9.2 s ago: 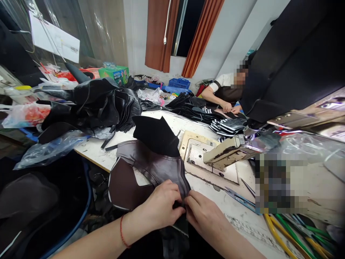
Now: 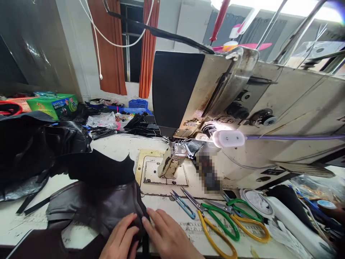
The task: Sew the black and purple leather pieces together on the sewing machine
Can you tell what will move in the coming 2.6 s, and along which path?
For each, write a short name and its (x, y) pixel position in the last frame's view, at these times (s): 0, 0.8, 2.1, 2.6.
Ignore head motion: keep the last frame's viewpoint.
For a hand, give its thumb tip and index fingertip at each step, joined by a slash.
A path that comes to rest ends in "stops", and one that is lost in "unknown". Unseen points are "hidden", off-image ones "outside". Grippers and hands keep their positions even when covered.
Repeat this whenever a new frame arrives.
right hand: (157, 229)/(149, 219) (147, 234)/(145, 237) (159, 231)/(149, 234) (170, 206)/(167, 203)

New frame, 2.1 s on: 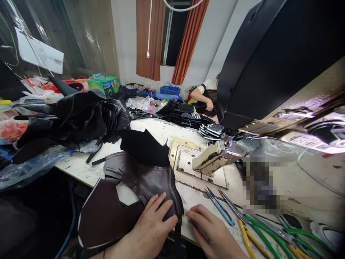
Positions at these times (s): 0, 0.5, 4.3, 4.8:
left hand: (165, 223)/(175, 219) (173, 217)/(176, 214) (174, 203)/(177, 211) (174, 205)/(177, 211)
right hand: (194, 221)/(184, 219) (207, 203)/(203, 198) unknown

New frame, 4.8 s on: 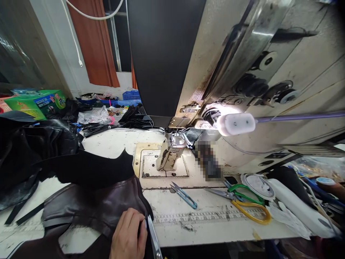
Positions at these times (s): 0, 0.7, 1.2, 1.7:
yellow-handled scissors: hidden (212, 207) (201, 201) (201, 201)
left hand: (140, 220)/(145, 224) (144, 222)/(145, 225) (134, 244)/(141, 210) (140, 242)/(139, 208)

